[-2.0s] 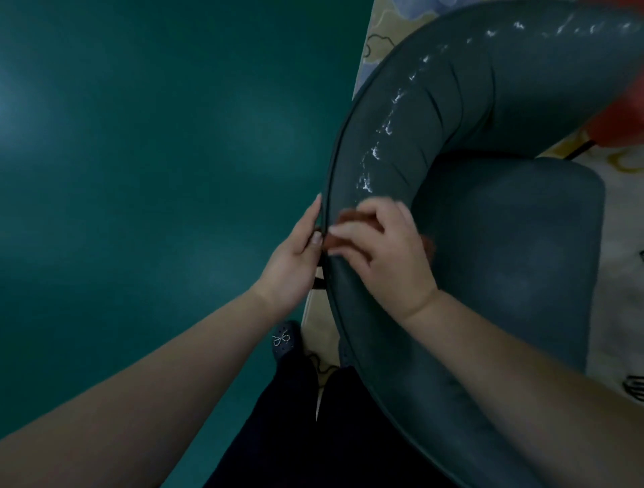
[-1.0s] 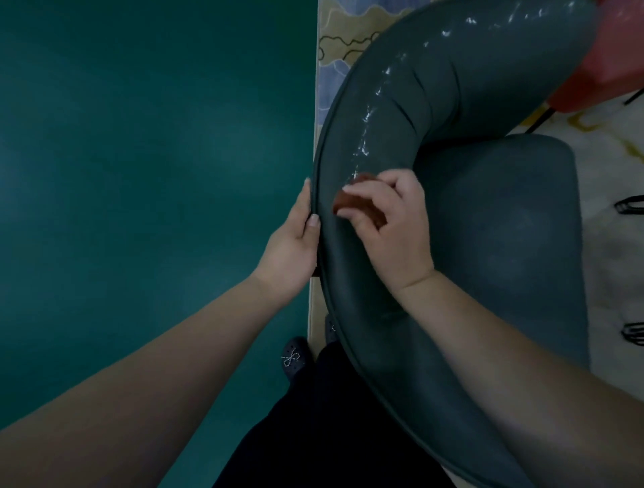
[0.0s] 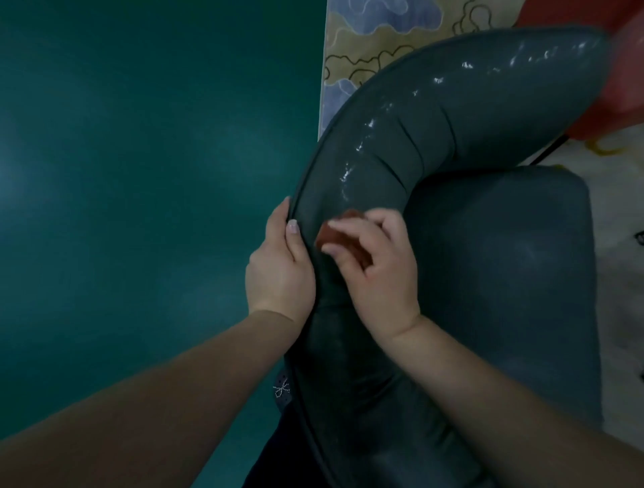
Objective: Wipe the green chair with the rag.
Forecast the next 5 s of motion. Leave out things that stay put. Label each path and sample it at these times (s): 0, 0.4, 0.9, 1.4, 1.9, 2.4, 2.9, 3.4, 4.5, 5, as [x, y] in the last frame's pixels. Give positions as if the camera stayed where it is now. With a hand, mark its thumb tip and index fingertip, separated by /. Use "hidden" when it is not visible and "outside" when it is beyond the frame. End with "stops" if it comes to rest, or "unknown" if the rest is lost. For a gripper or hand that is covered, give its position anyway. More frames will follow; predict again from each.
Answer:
brown rag: [346, 238] [347, 205] [343, 214] [350, 221] [351, 158] [352, 118] [401, 98] [418, 82] [450, 73] [491, 65]
left hand: [288, 222]/[285, 198] [299, 222]/[288, 198] [299, 224]/[289, 196] [290, 219]/[293, 202] [295, 208]/[293, 189] [312, 145]/[322, 153] [323, 141]/[324, 137] [354, 90]/[354, 107] [446, 40]/[443, 61] [479, 28]/[477, 48]
right hand: [326, 241]/[333, 222] [329, 207]/[336, 189] [323, 216]/[330, 199] [332, 221]/[340, 206] [332, 156]/[340, 143] [336, 110]/[346, 104] [384, 90]/[394, 80] [402, 74]/[412, 65] [442, 64]/[458, 57] [483, 61]/[501, 50]

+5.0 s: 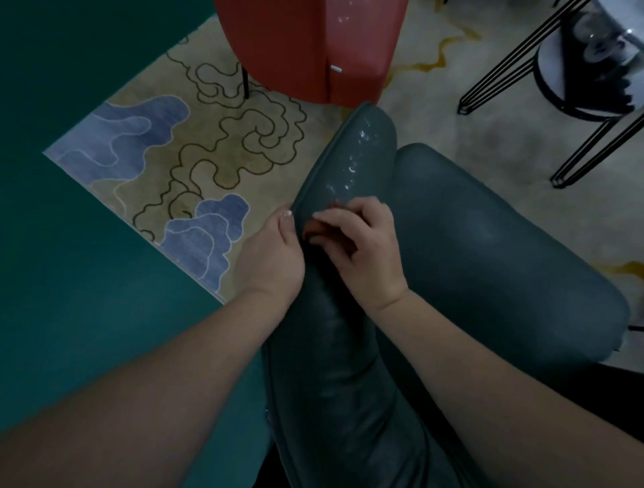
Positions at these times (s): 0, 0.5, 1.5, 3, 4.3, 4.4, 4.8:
brown rag: [330, 230] [343, 192] [343, 176] [359, 186] [390, 146] [391, 147] [387, 138]
left hand: [283, 210]/[290, 207] [297, 214]/[290, 190] [320, 218]/[302, 171] stops
right hand: [320, 234]/[323, 213] [332, 199]/[330, 174] [337, 179]/[339, 155] [341, 192]/[347, 164] [401, 95]/[393, 103] [385, 100]/[383, 105] [373, 120]/[379, 112]

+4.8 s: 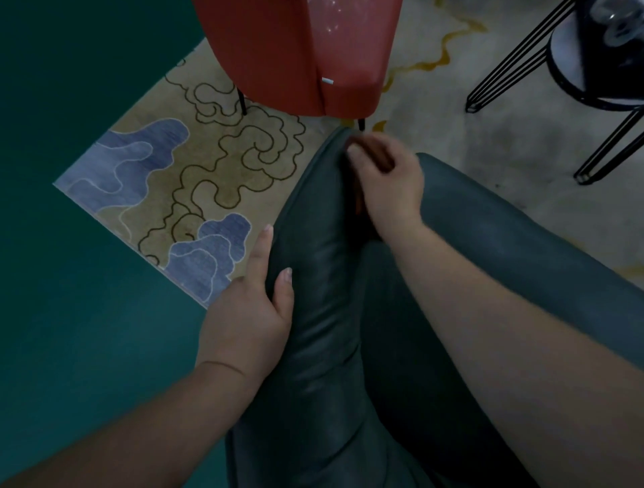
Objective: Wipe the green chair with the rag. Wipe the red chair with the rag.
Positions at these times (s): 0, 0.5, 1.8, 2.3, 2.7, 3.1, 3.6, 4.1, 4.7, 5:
brown rag: [368, 166] [334, 251] [153, 240] [194, 86] outside outside outside outside outside outside
left hand: [287, 268]/[265, 217] [284, 268]/[263, 219] [12, 209]/[46, 168] [89, 69]/[114, 45] outside outside outside outside outside outside
right hand: [349, 148]/[356, 137] [312, 253]/[322, 235] [128, 171]/[173, 165] [174, 23]/[215, 27] outside outside outside outside outside outside

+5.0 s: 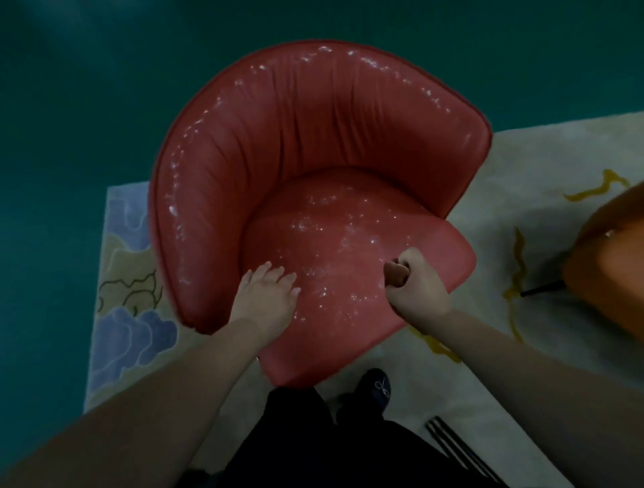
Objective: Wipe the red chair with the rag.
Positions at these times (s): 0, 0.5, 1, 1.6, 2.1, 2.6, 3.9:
brown rag: [396, 275] [362, 266] [356, 236] [323, 264] [316, 284] [292, 292] [293, 290]
left hand: [296, 285]/[293, 268] [268, 296]/[262, 281] [290, 287]/[276, 281] [299, 318]/[288, 314] [290, 336]/[280, 331] [289, 341]/[274, 333] [292, 350]/[274, 341]
right hand: [391, 284]/[401, 277] [352, 278]/[360, 260] [341, 250]/[344, 231] [323, 280]/[316, 263] [322, 297]/[315, 287] [294, 302]/[281, 293] [291, 300]/[279, 292]

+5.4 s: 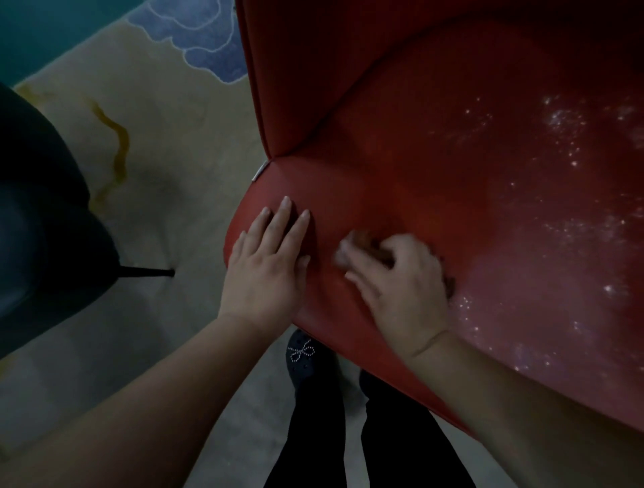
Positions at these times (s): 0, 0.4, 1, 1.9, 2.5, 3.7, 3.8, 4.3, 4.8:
brown rag: [374, 255] [362, 262] [396, 297] [496, 307] [522, 245] [467, 190] [475, 162] [448, 113] [511, 73]
left hand: [303, 256]/[301, 213] [295, 257]/[300, 213] [318, 263]/[319, 222] [377, 264]/[383, 225] [384, 262]/[391, 223] [391, 196]/[384, 154] [390, 192]/[383, 150] [380, 178]/[372, 144] [426, 161]/[415, 116]
right hand: [351, 274]/[344, 242] [344, 280]/[343, 246] [374, 308]/[369, 279] [478, 319]/[476, 291] [505, 258]/[502, 229] [447, 199]/[445, 170] [450, 176]/[449, 147] [428, 125]/[425, 98] [488, 86]/[488, 58]

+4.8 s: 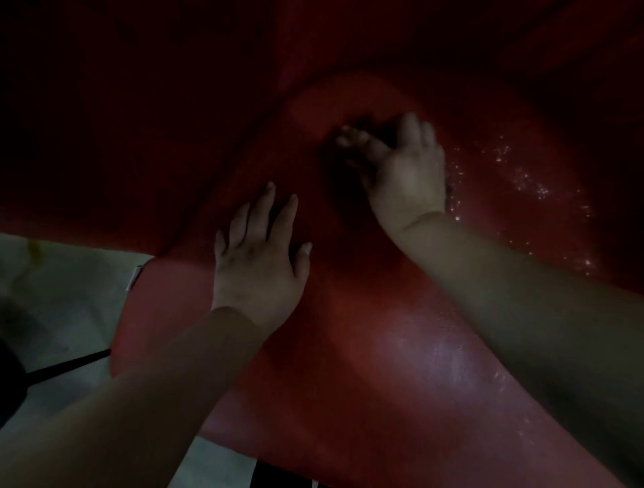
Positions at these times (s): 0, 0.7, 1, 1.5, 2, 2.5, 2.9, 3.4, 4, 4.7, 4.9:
brown rag: [374, 137] [439, 199] [478, 142] [521, 165] [546, 194] [544, 220] [553, 229] [579, 234] [642, 211] [531, 203] [617, 226]
left hand: [304, 243]/[287, 195] [359, 221]/[346, 175] [361, 221]/[351, 175] [400, 206]/[395, 158] [418, 207]/[411, 162] [433, 219]/[432, 174] [436, 218]/[434, 171] [436, 219]/[435, 173] [438, 218]/[435, 173] [440, 219]/[440, 173] [434, 230]/[438, 185]
right hand: [354, 154]/[349, 123] [412, 212]/[424, 177] [452, 149]/[463, 118] [492, 173]/[508, 142] [511, 202]/[530, 171] [515, 230]/[531, 201] [528, 239]/[542, 211] [550, 242]/[564, 215] [610, 200]/[628, 187] [511, 225]/[513, 196] [580, 233]/[597, 206]

